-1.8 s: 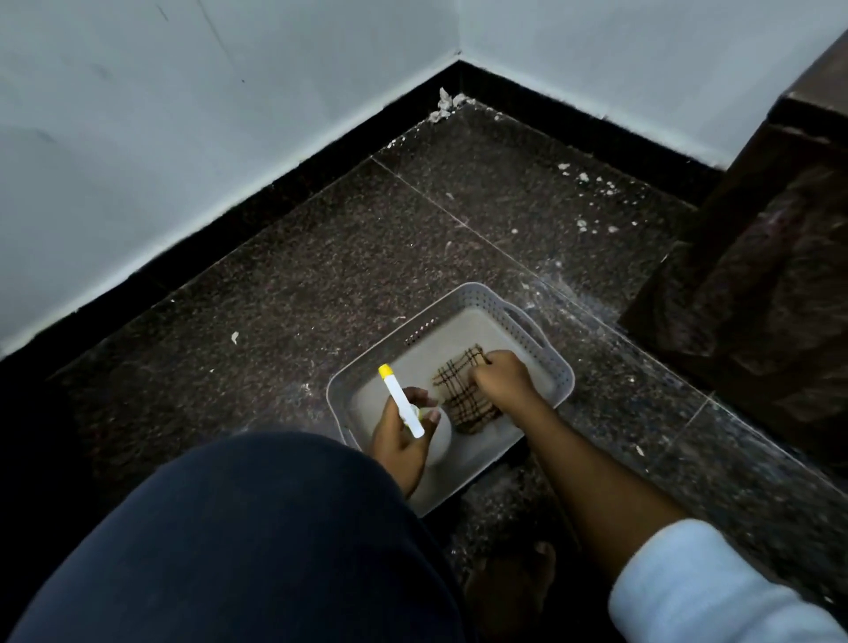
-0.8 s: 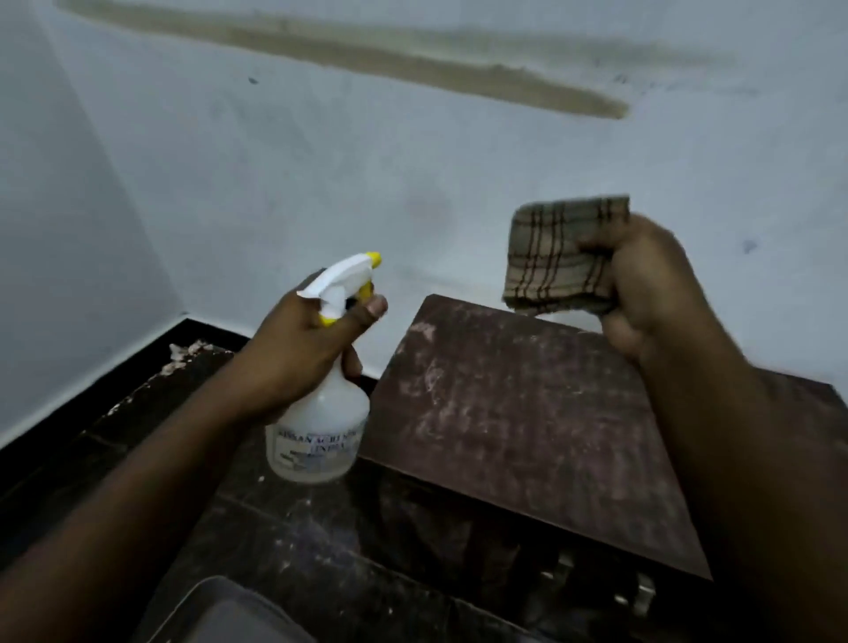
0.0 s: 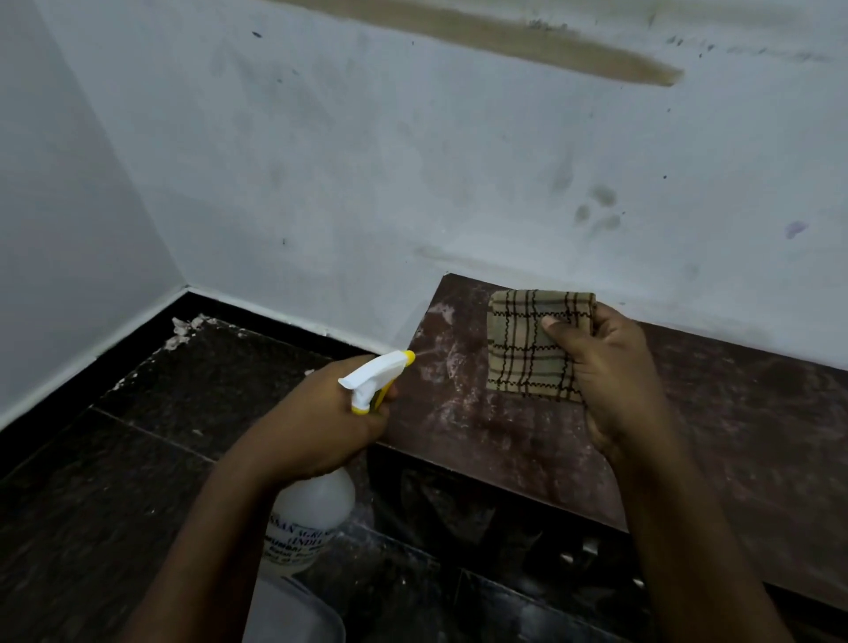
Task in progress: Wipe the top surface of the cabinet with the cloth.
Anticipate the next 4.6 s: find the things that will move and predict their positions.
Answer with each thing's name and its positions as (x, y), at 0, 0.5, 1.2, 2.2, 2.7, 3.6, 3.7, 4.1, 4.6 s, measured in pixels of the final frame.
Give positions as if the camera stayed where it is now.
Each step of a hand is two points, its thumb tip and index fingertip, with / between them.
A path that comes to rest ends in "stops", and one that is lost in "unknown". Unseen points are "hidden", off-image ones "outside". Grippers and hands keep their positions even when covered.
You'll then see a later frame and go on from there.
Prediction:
white spray bottle with yellow nozzle: (322, 480) (282, 468) (278, 467) (336, 383) (346, 384) (344, 378) (343, 378) (335, 383) (323, 383)
beige plaid cloth: (539, 345) (518, 318) (444, 372) (528, 376) (531, 341) (451, 310) (457, 334) (452, 287) (456, 300)
left hand: (377, 413)/(390, 399) (337, 421)/(374, 385) (325, 419)/(358, 388) (375, 344)/(398, 334) (387, 352)/(401, 340) (373, 336)/(392, 320) (371, 334)/(388, 316) (365, 339)/(381, 323) (358, 345)/(376, 331)
right hand: (547, 322)/(542, 308) (528, 335)/(517, 308) (428, 402)/(410, 352) (514, 400)/(495, 361) (503, 355)/(503, 330) (410, 340)/(426, 296) (426, 372)/(433, 321) (407, 316)/(427, 276) (406, 333)/(429, 285)

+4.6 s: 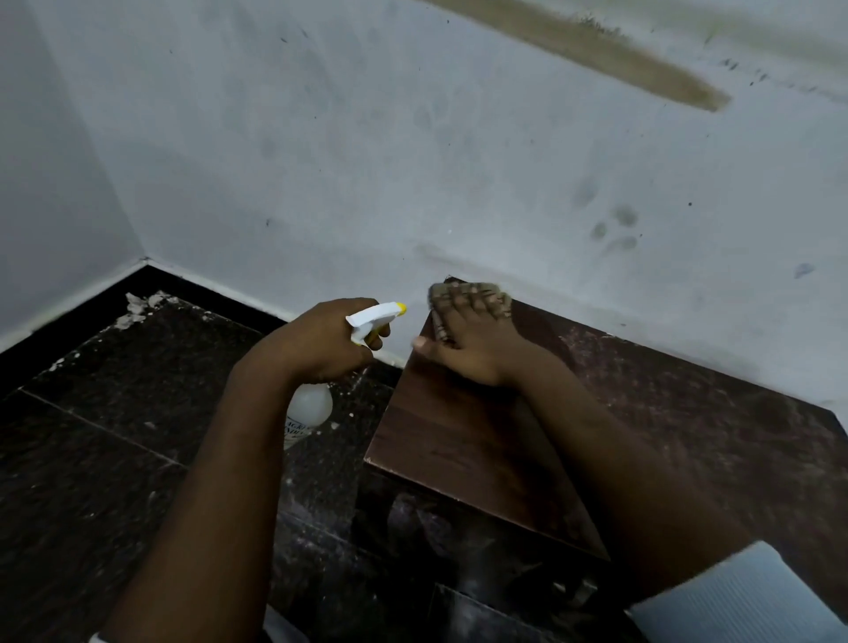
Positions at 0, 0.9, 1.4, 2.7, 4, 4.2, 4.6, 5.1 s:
white spray bottle with yellow nozzle: (318, 390) (310, 383) (389, 416) outside (521, 625) (525, 578) (534, 522) (522, 489)
beige plaid cloth: (469, 309) (447, 382) (479, 464) (710, 542) (687, 492) (652, 496) (722, 507) (672, 448)
left hand: (361, 350)/(384, 336) (360, 346)/(385, 335) (453, 380)/(491, 370) (542, 620)/(580, 588) (573, 543)/(602, 525) (576, 494)/(589, 486) (594, 455)/(603, 448) (588, 426)/(592, 416)
right hand: (415, 340)/(438, 288) (380, 427)/(406, 352) (455, 514)/(440, 438) (647, 567)/(649, 492) (649, 507)/(632, 455) (598, 541)/(593, 461) (665, 517)/(669, 459) (624, 479)/(619, 416)

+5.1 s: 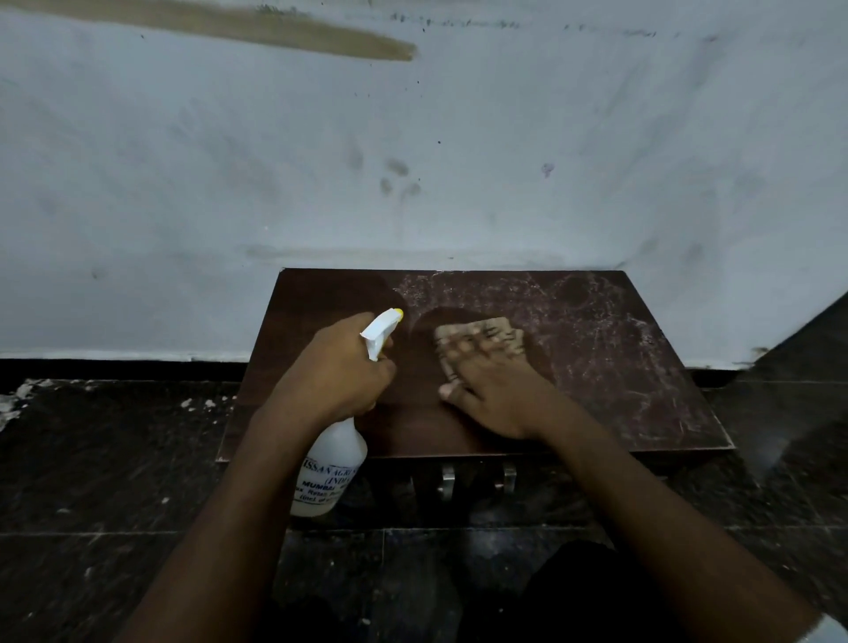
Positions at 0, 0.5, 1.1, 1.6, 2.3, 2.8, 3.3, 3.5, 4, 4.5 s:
white spray bottle with yellow nozzle: (342, 427) (337, 408) (322, 396) (334, 381) (300, 382) (303, 397) (337, 425) (366, 449) (450, 520) (523, 557)
beige plaid cloth: (480, 345) (468, 326) (489, 288) (486, 287) (440, 275) (425, 271) (424, 360) (460, 390) (604, 433) (774, 448)
left hand: (383, 357)/(385, 348) (374, 339)/(378, 331) (361, 331)/(368, 319) (361, 326)/(369, 323) (337, 318)/(341, 299) (330, 322)/(332, 302) (371, 345)/(368, 334) (399, 368)/(401, 357) (491, 432)/(500, 425) (566, 480)/(567, 470)
right hand: (442, 384)/(444, 334) (425, 361)/(433, 315) (438, 308)/(465, 272) (441, 308)/(461, 272) (396, 300)/(413, 262) (378, 298)/(398, 261) (383, 405)/(388, 346) (428, 449)/(424, 370) (618, 421)/(581, 389) (770, 455)/(762, 421)

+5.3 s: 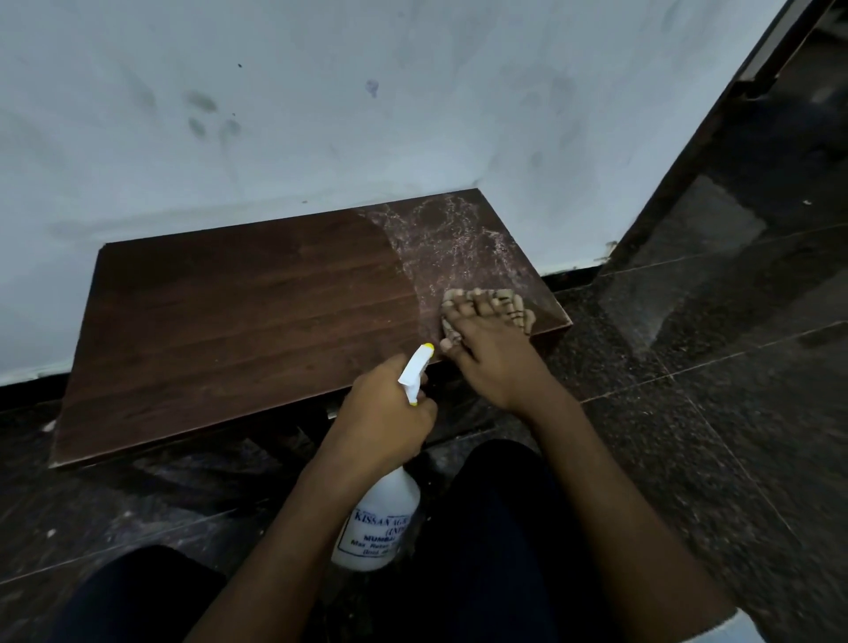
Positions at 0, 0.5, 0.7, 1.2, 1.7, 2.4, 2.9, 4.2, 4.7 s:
white spray bottle with yellow nozzle: (391, 480) (387, 490) (383, 488) (372, 476) (387, 459) (442, 412) (411, 403) (389, 395) (376, 390)
beige plaid cloth: (486, 313) (473, 329) (525, 323) (499, 304) (508, 309) (559, 318) (548, 286) (484, 294) (463, 288)
left hand: (419, 400)/(424, 394) (415, 403)/(415, 402) (414, 402)/(420, 391) (400, 390)/(406, 383) (416, 376)/(420, 375) (468, 338)/(467, 329) (443, 330)/(444, 320) (421, 324)/(415, 314) (399, 320)/(398, 314)
right hand: (446, 342)/(448, 301) (440, 359)/(435, 318) (484, 343)/(486, 310) (457, 323)/(463, 288) (467, 330)/(469, 292) (525, 329)/(520, 302) (510, 291)/(516, 270) (440, 321)/(459, 270) (421, 326)/(428, 275)

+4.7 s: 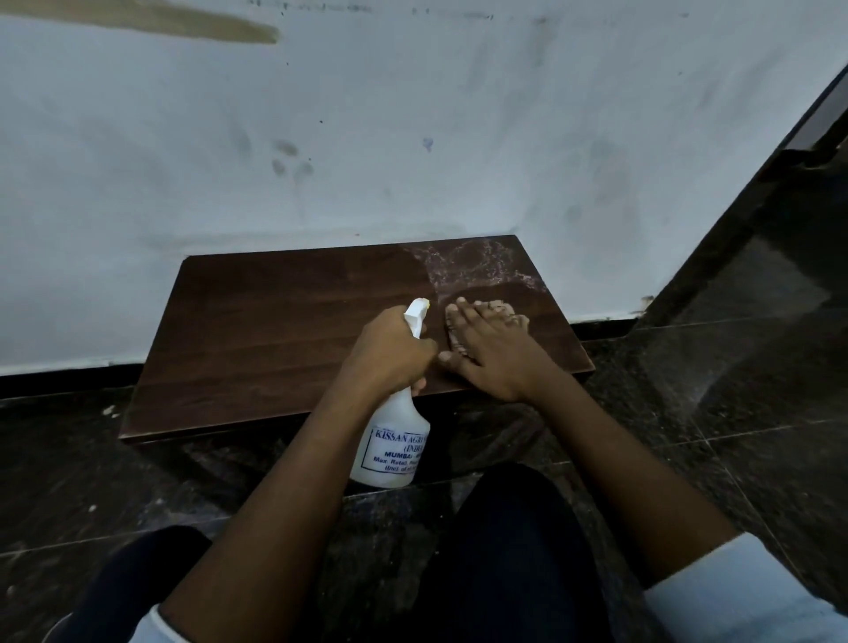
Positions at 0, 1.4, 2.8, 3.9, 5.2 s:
white spray bottle with yellow nozzle: (398, 406) (436, 348) (374, 340) (348, 340) (190, 404)
beige plaid cloth: (486, 322) (553, 331) (520, 268) (498, 245) (330, 253)
left hand: (424, 344)/(424, 339) (463, 303)/(465, 305) (402, 294)/(405, 288) (378, 289)/(379, 283) (206, 332)/(206, 319)
right hand: (444, 353)/(456, 308) (507, 346)/(529, 309) (480, 278)/(497, 253) (461, 256)/(478, 231) (272, 271)/(308, 238)

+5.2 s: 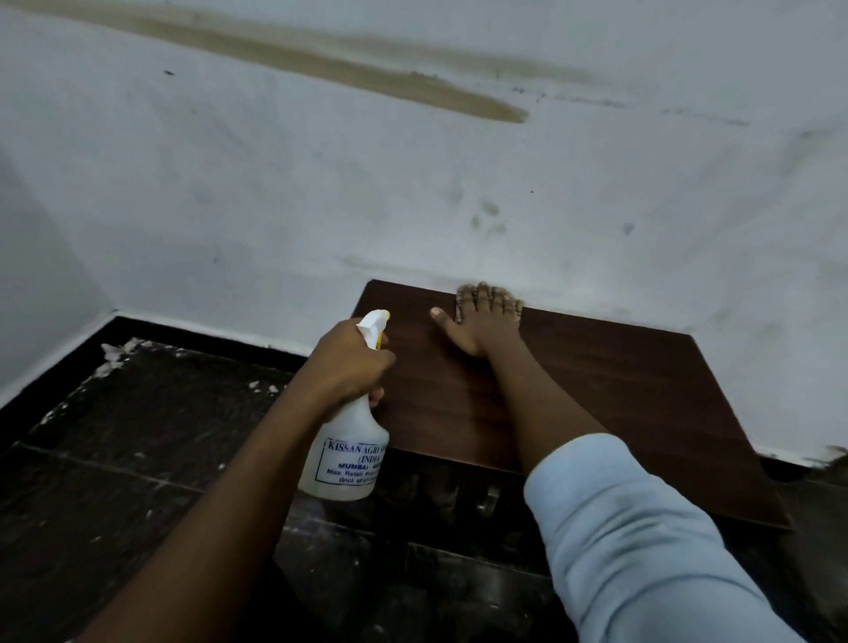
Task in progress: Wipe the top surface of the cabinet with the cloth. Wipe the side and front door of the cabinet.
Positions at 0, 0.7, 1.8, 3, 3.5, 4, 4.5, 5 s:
white spray bottle with yellow nozzle: (354, 416) (263, 486) (464, 567) (542, 486) (491, 480) (463, 480) (398, 476) (323, 599)
beige plaid cloth: (488, 304) (342, 346) (628, 460) (686, 346) (581, 367) (574, 344) (454, 371) (408, 348)
left hand: (384, 355)/(384, 343) (280, 406)/(270, 361) (493, 495)/(509, 474) (591, 420)/(593, 409) (527, 413)/(524, 383) (489, 407)/(496, 392) (424, 391)/(431, 362) (322, 512)/(325, 500)
right hand: (434, 309)/(468, 284) (292, 381)/(312, 329) (579, 495)/(598, 430) (640, 345)/(666, 326) (539, 388)/(549, 351) (533, 359)/(543, 327) (430, 417)/(415, 361) (362, 376)/(378, 328)

